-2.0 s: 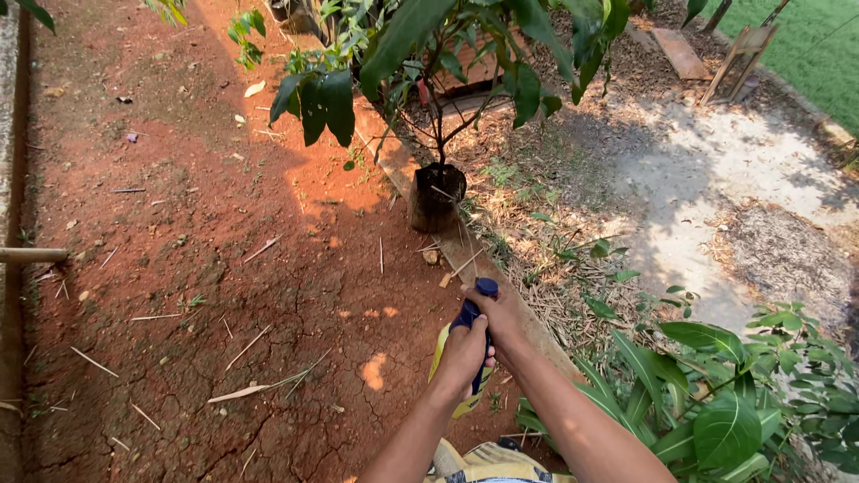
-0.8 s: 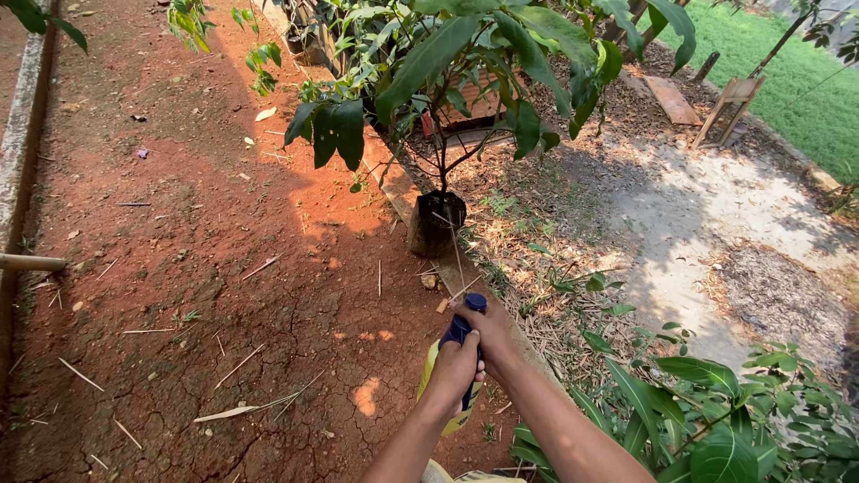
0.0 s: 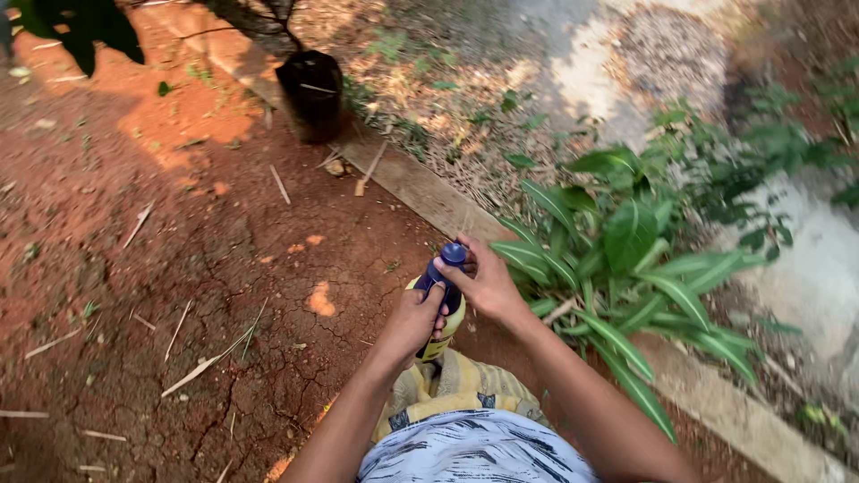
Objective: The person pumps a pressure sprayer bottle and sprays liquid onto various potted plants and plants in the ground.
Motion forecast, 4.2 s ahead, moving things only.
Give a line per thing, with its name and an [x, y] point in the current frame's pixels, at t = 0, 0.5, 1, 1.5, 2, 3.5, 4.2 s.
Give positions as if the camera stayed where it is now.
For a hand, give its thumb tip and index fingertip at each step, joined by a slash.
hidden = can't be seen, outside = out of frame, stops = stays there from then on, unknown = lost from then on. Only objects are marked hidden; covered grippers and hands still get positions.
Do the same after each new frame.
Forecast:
yellow and blue pressure sprayer: [438, 295] [541, 391] [558, 455] [514, 411] [478, 398] [486, 367] [462, 370]
left hand: [443, 284]/[445, 312] [561, 367]/[541, 400] [574, 436]/[549, 465] [540, 418]/[510, 429] [509, 409]/[477, 425] [521, 383]/[487, 395] [488, 378]/[455, 395]
right hand: [438, 265]/[455, 234] [576, 346]/[590, 326] [600, 429]/[646, 395] [590, 395]/[598, 389] [578, 385]/[587, 388] [555, 359]/[560, 365] [546, 360]/[548, 360]

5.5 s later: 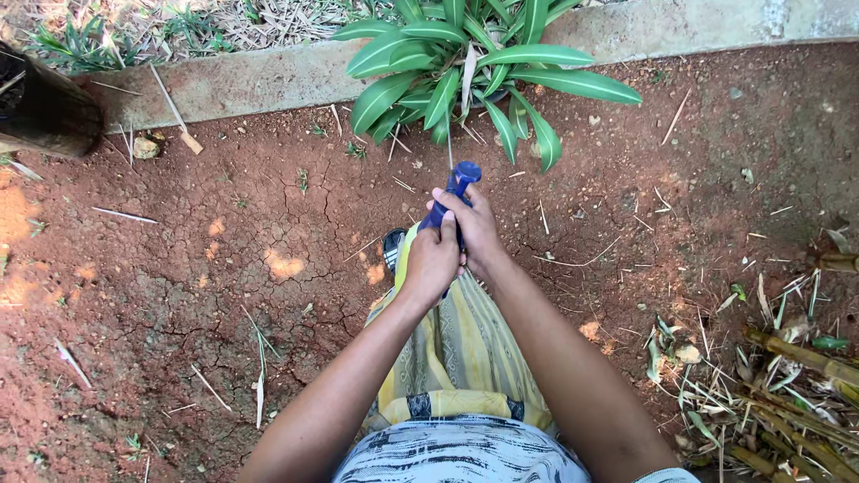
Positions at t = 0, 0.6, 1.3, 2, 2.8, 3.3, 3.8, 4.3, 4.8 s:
yellow and blue pressure sprayer: [440, 231] [479, 233] [486, 246] [484, 240] [460, 223] [453, 217] [457, 215] [477, 226] [475, 239]
left hand: [449, 213]/[460, 248] [482, 192]/[495, 218] [496, 214]/[505, 234] [496, 218]/[505, 240] [474, 205]/[485, 231] [468, 199]/[479, 221] [474, 196]/[483, 217] [501, 210]/[505, 226] [501, 213]/[504, 234]
right hand: [440, 192]/[442, 191] [465, 169]/[468, 179] [488, 189]/[488, 195] [493, 192]/[494, 196] [470, 171]/[474, 178] [457, 171]/[462, 175] [462, 164]/[467, 170] [492, 181]/[494, 188] [490, 188]/[492, 197]

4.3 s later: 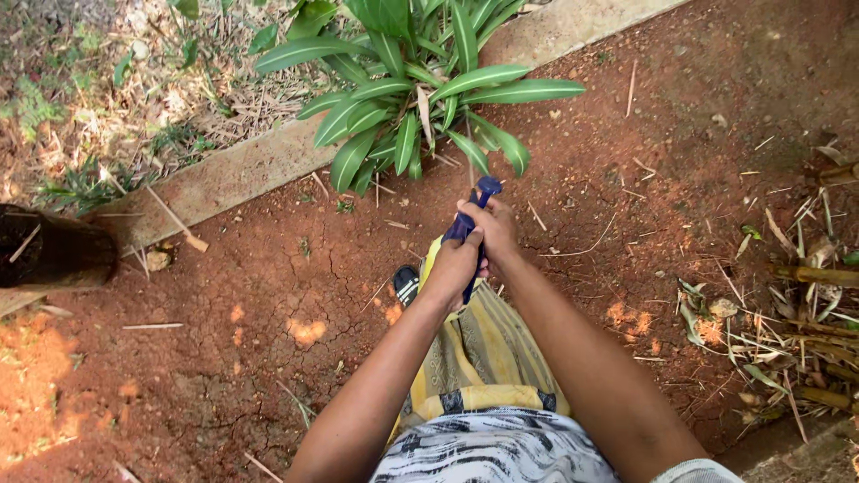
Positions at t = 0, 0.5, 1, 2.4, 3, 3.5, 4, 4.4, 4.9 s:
yellow and blue pressure sprayer: [462, 250] [464, 261] [464, 255] [449, 250] [456, 259] [466, 254] [488, 239] [515, 236] [543, 230]
left hand: [478, 229]/[488, 241] [479, 231]/[489, 249] [482, 224]/[491, 245] [463, 230]/[472, 244] [470, 232]/[480, 249] [482, 232]/[490, 244] [503, 220]/[510, 237] [521, 212]/[529, 227] [548, 195]/[556, 212]
right hand: [463, 206]/[466, 211] [462, 213]/[467, 219] [463, 202]/[470, 209] [438, 208]/[443, 213] [445, 217]/[450, 222] [462, 210]/[467, 213] [482, 199]/[487, 204] [508, 195]/[513, 201] [533, 182]/[536, 187]

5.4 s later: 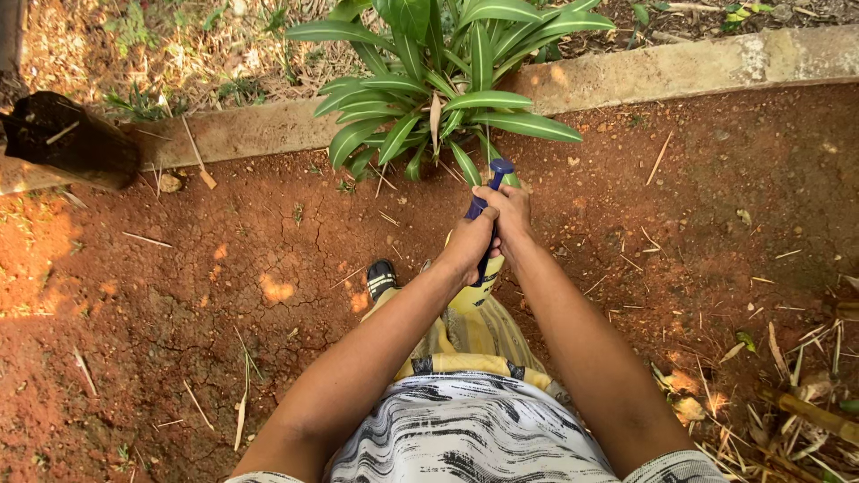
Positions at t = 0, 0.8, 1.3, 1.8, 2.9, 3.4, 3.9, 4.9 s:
yellow and blue pressure sprayer: [479, 239] [434, 222] [424, 208] [418, 196] [612, 113] [821, 30] outside outside
left hand: [494, 209]/[498, 224] [444, 187]/[451, 205] [431, 175]/[440, 194] [411, 162]/[421, 189] [625, 91]/[637, 111] [850, 38]/[815, 74] outside outside
right hand: [479, 192]/[483, 198] [425, 168]/[433, 174] [415, 150]/[425, 153] [396, 144]/[415, 121] [634, 39]/[627, 44] outside outside outside

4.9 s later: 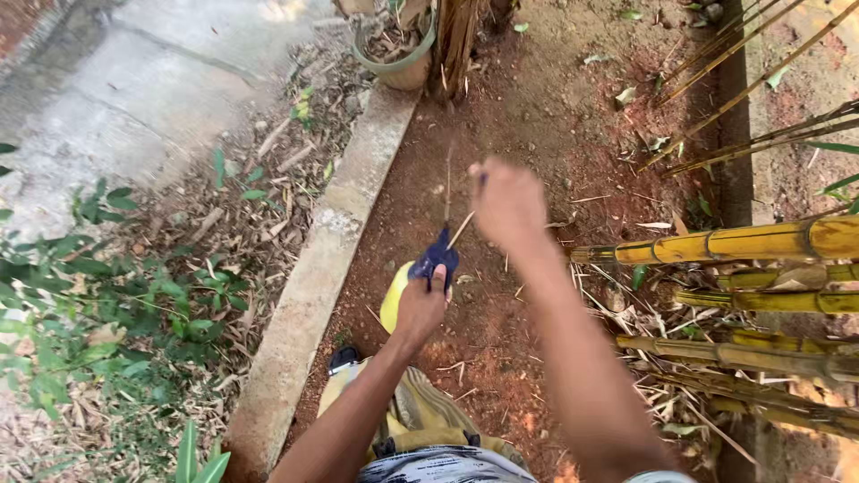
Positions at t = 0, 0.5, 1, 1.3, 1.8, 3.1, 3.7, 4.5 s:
yellow and blue pressure sprayer: [420, 282] [405, 260] [406, 250] [401, 248] [400, 250] [377, 216] [364, 205] [364, 211]
left hand: [442, 266]/[444, 295] [428, 246]/[430, 274] [430, 234]/[428, 267] [422, 236]/[420, 269] [426, 234]/[424, 257] [399, 199]/[408, 234] [390, 185]/[402, 211] [395, 202]/[403, 223]
right hand: [479, 174]/[486, 184] [484, 161]/[485, 174] [469, 154]/[473, 172] [459, 157]/[470, 177] [427, 200]/[441, 189] [382, 159]/[389, 171] [379, 139]/[386, 160] [372, 141]/[384, 165]

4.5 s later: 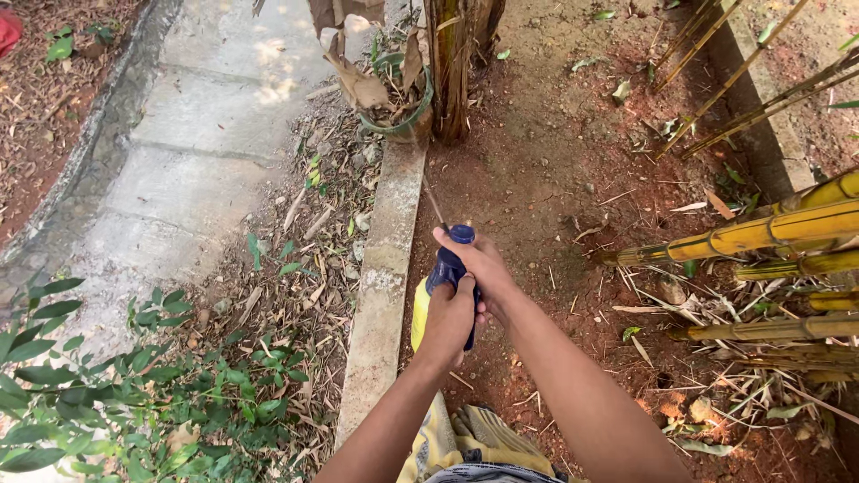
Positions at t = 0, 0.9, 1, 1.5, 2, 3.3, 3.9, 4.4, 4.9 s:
yellow and blue pressure sprayer: [444, 290] [438, 303] [441, 306] [459, 313] [484, 330] [613, 473] outside outside outside
left hand: [470, 275]/[481, 292] [448, 269]/[459, 286] [450, 273]/[460, 289] [476, 288]/[486, 304] [506, 317]/[509, 331] [649, 458]/[645, 467] outside outside outside
right hand: [442, 228]/[451, 243] [424, 227]/[435, 244] [427, 235]/[436, 253] [460, 248]/[470, 257] [485, 278]/[494, 286] [649, 416]/[640, 406] outside outside outside

